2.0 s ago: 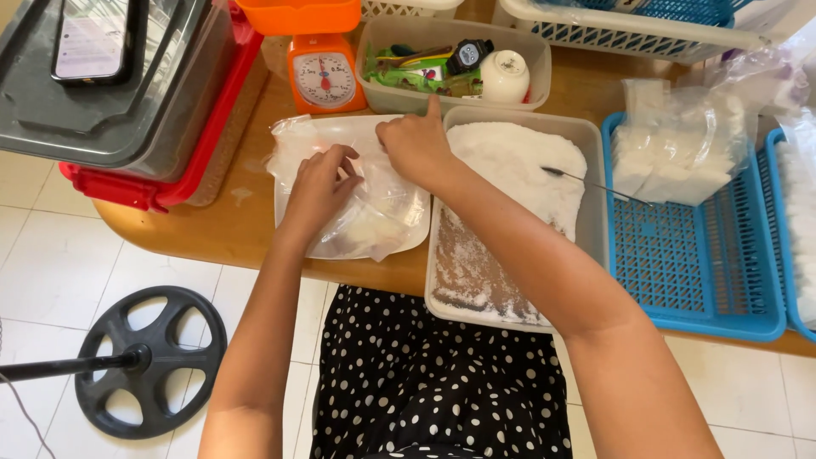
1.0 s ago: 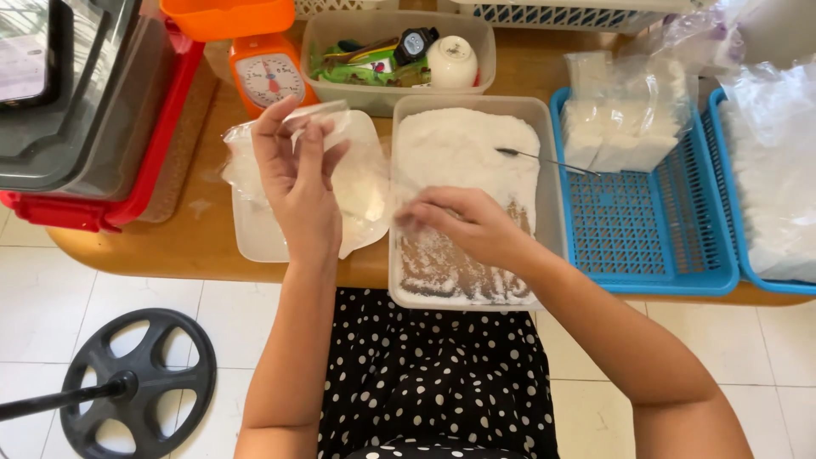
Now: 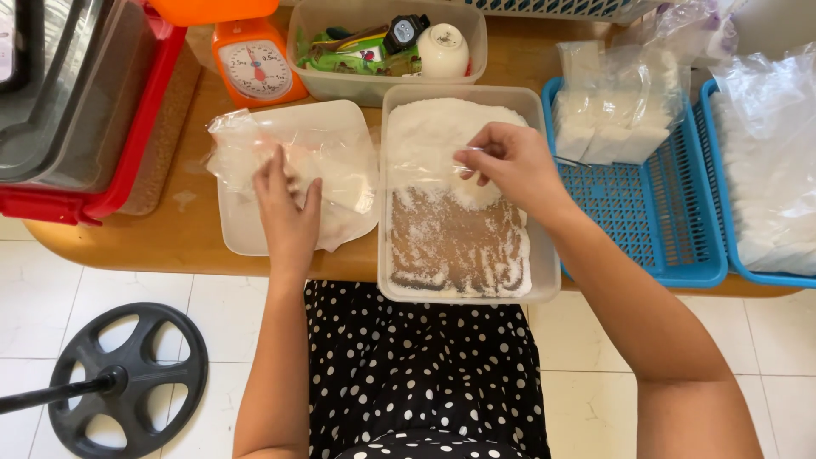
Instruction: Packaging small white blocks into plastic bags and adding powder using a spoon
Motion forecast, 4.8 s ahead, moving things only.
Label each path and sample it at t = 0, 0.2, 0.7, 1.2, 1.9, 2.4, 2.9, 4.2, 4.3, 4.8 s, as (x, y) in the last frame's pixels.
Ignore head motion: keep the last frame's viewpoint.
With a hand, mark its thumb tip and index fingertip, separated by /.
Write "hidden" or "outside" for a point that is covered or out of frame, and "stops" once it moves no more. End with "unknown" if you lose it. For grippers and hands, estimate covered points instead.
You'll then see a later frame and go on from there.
small clear plastic bag: (414, 168) (401, 173) (418, 182) (415, 187) (417, 181) (402, 178) (404, 178) (409, 186) (411, 183) (412, 176)
left hand: (319, 183)/(279, 148) (385, 168)/(358, 129) (432, 172)/(406, 132) (423, 179)/(409, 145) (412, 193)/(412, 147) (392, 177)/(390, 147) (395, 178)/(397, 156) (399, 173)/(397, 181) (402, 178)/(399, 185) (410, 174)/(410, 171)
right hand: (460, 157)/(464, 154) (418, 168)/(426, 164) (424, 166)/(421, 151) (429, 179)/(422, 144) (427, 179)/(429, 157) (416, 180)/(419, 189) (420, 187)/(418, 193) (413, 202)/(414, 190) (416, 185)/(414, 186) (442, 176)/(440, 154)

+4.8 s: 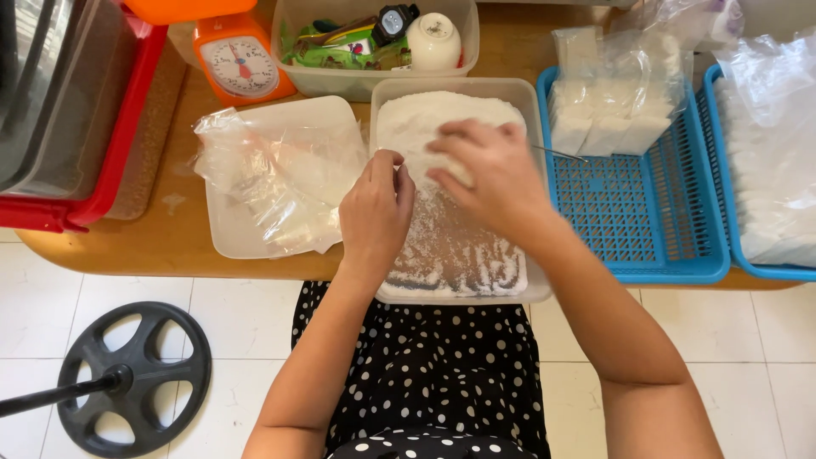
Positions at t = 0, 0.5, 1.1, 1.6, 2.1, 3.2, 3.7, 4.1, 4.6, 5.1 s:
small clear plastic bag: (402, 172) (402, 172) (405, 176) (406, 177) (404, 175) hidden hidden hidden (401, 154) (395, 154)
metal spoon: (546, 149) (527, 145) (543, 203) (521, 203) (525, 196) (480, 207) (404, 186) (455, 179) (528, 228) (502, 193)
left hand: (399, 169)/(399, 167) (407, 170)/(407, 171) (409, 171)/(408, 174) (407, 172)/(409, 174) (408, 171)/(409, 173) (415, 173)/(418, 172) (379, 164)/(382, 164) (405, 159)/(405, 158) (414, 163)/(416, 162) (415, 164)/(417, 162)
right hand: (432, 171)/(429, 149) (552, 159)/(541, 138) (573, 216)/(569, 209) (530, 214)/(528, 207) (548, 211)/(540, 203) (518, 234)/(503, 222) (436, 218)/(422, 204) (484, 202)/(474, 188) (551, 246)/(543, 241) (517, 210)/(508, 204)

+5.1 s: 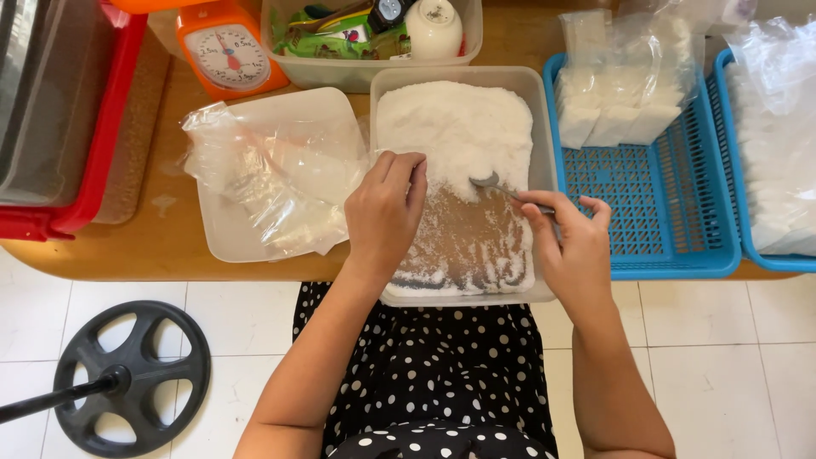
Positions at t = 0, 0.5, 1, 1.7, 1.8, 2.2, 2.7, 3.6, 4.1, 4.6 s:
metal spoon: (513, 194) (529, 205) (510, 204) (430, 188) (427, 186) (514, 191) (517, 240) (522, 208) (507, 206) (467, 194)
right hand: (526, 210)/(516, 202) (560, 229)/(547, 217) (574, 233)/(551, 216) (456, 212)/(445, 199) (454, 211)/(443, 197) (556, 229)/(554, 208) (538, 259)/(530, 254) (559, 238)/(548, 227) (564, 239)/(547, 221) (509, 222)/(499, 206)

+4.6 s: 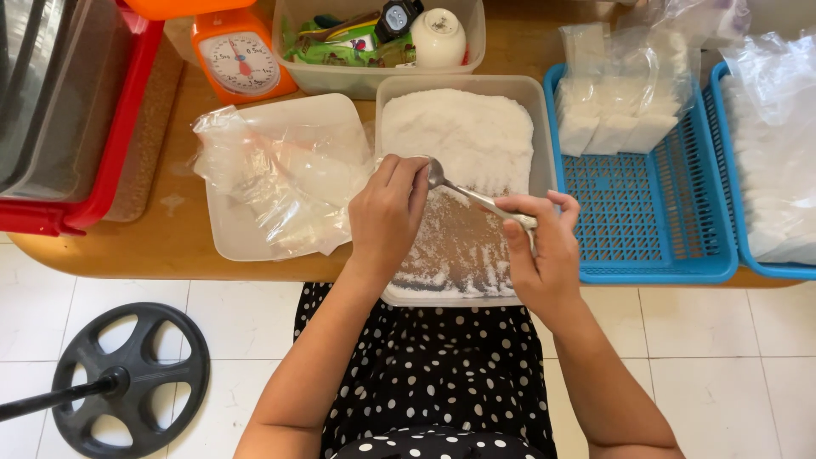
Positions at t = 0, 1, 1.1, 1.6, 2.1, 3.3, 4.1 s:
metal spoon: (469, 195) (539, 226) (539, 232) (513, 191) (531, 210) (461, 194) (533, 207)
right hand: (509, 222)/(500, 208) (562, 239)/(558, 233) (559, 247)/(556, 240) (521, 207)/(518, 198) (572, 241)/(558, 224) (496, 220)/(483, 200) (573, 228)/(562, 212)

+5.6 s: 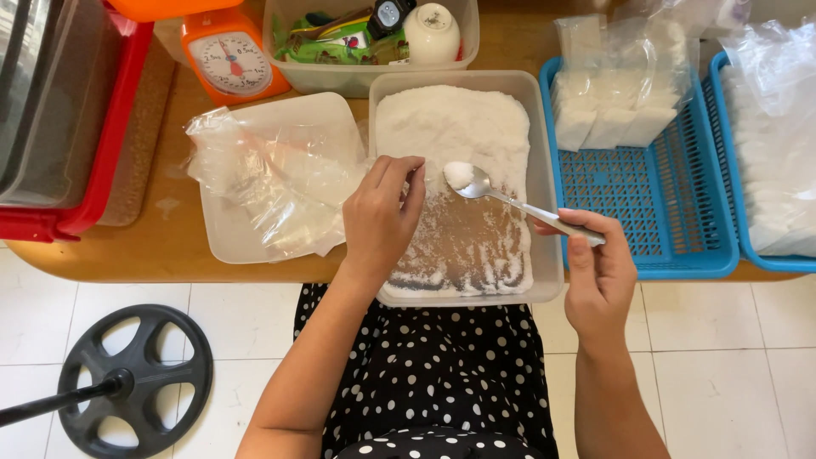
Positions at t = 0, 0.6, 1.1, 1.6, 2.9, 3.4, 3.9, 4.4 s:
metal spoon: (522, 207) (492, 203) (425, 193) (514, 191) (522, 198) (509, 207) (467, 197) (452, 196)
left hand: (418, 170)/(422, 165) (419, 170)/(421, 166) (392, 161)/(398, 156) (417, 166)/(419, 161) (424, 172)/(428, 169) (424, 173)/(426, 168) (422, 171)/(424, 169) (396, 163)/(400, 156)
right hand: (578, 237)/(560, 216) (542, 232)/(529, 213) (453, 220)/(443, 201) (553, 228)/(554, 205) (560, 229)/(547, 215) (572, 239)/(550, 222) (509, 227)/(496, 208) (483, 227)/(476, 208)

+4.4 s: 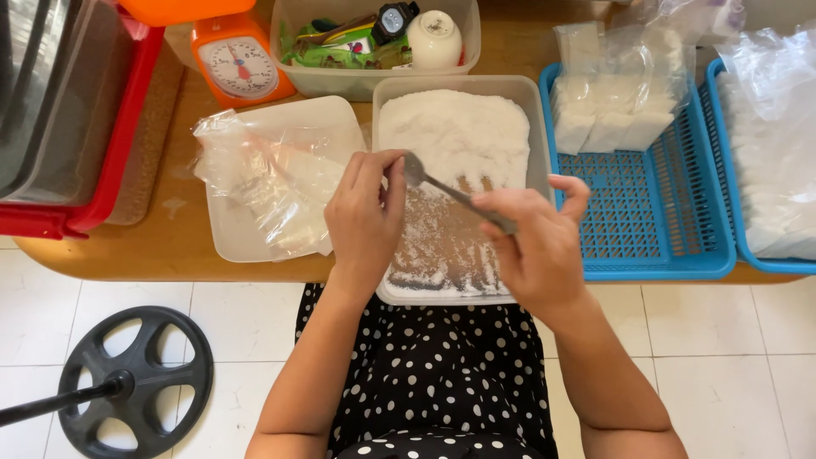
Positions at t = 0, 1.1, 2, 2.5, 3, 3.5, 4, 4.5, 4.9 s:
metal spoon: (454, 194) (454, 193) (523, 213) (495, 201) (419, 187) (535, 197) (479, 197) (476, 177) (516, 190)
left hand: (399, 162)/(404, 156) (418, 171)/(424, 167) (419, 172)/(424, 169) (421, 173)/(424, 169) (384, 163)/(390, 158) (412, 170)/(415, 167) stops
right hand: (484, 224)/(477, 206) (455, 211)/(454, 198) (581, 237)/(567, 226) (544, 219)/(532, 209) (456, 216)/(442, 204) (595, 203)/(575, 194) (493, 215)/(485, 205) (498, 190)/(486, 182) (570, 216)/(551, 202)

